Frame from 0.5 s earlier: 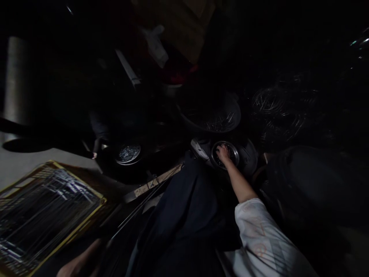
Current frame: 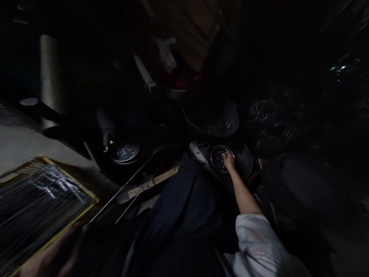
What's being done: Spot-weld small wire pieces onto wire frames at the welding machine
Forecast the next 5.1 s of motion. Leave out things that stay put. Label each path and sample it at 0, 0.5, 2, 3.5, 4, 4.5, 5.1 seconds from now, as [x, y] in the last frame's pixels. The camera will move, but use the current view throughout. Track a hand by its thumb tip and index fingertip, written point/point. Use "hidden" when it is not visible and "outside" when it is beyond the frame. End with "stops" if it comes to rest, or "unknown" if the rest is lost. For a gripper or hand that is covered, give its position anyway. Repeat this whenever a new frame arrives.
rectangular wire frame: hidden hidden [70, 191] hidden hidden hidden [110, 152]
right hand: [224, 154]/[224, 154] [219, 152]/[219, 152] [94, 162]/[108, 157] [204, 154]/[204, 153] [221, 158]/[221, 155] [213, 152]/[214, 153] [89, 176]/[103, 175]

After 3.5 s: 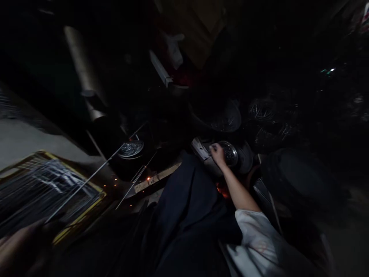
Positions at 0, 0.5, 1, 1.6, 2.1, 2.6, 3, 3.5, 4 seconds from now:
rectangular wire frame: hidden hidden hidden [131, 143] [132, 133] [130, 129] [135, 132] [142, 131] [52, 209]
right hand: [209, 147]/[209, 147] [223, 153]/[222, 149] [218, 146]/[218, 147] [117, 163]/[126, 164] [122, 153]/[131, 152] [121, 148]/[128, 146] [127, 146]/[132, 148] [131, 142]/[138, 146] [132, 227]/[141, 223]

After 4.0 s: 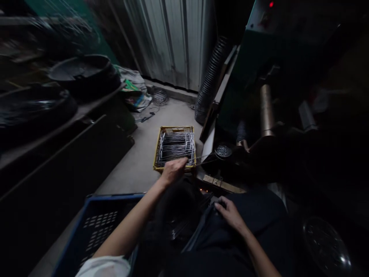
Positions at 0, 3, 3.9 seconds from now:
left hand: [183, 165]/[186, 165] [211, 231]/[207, 213] [215, 245]/[211, 215]

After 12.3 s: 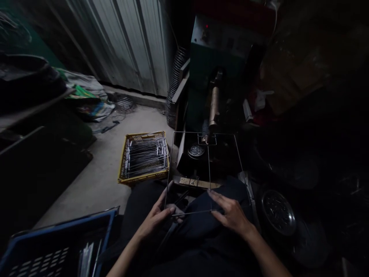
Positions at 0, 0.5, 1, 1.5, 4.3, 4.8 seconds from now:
rectangular wire frame: [205, 173] [205, 170] [204, 168] [207, 129] [206, 175] [199, 164]
U-shaped wire piece: [207, 141] [207, 140] [207, 139] [205, 109] hidden hidden
straight wire rod: [209, 171] [209, 170] [209, 168] [207, 131] hidden hidden
left hand: [175, 206]/[169, 184] [174, 205]/[169, 184] [174, 202]/[169, 182] [180, 148]/[177, 134] [183, 188]/[181, 189] [176, 175]/[170, 184]
right hand: [216, 211]/[208, 191] [216, 210]/[207, 190] [216, 207]/[208, 188] [211, 154]/[211, 142] [278, 194]/[277, 193] [212, 158]/[213, 161]

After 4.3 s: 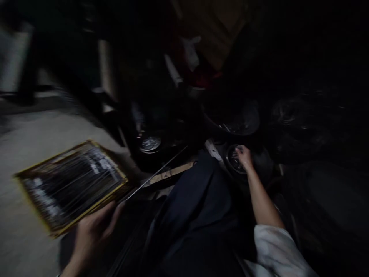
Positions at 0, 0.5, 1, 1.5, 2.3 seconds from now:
rectangular wire frame: [156, 174] [136, 169] [116, 166] [114, 163] [110, 164]
left hand: [125, 210]/[124, 212] [102, 204]/[100, 219] [82, 206]/[82, 221] [77, 204]/[82, 215] [72, 199]/[77, 213]
right hand: [235, 149]/[235, 148] [152, 152]/[158, 153] [135, 148]/[144, 148] [134, 144]/[142, 143] [135, 141]/[140, 142]

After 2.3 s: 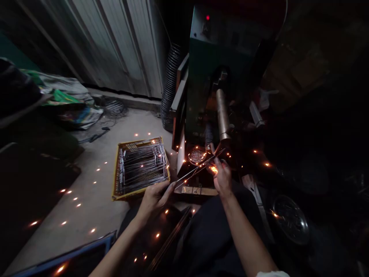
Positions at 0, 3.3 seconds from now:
rectangular wire frame: [197, 169] [214, 169]
left hand: [175, 185]/[171, 196] [189, 191]/[191, 192]

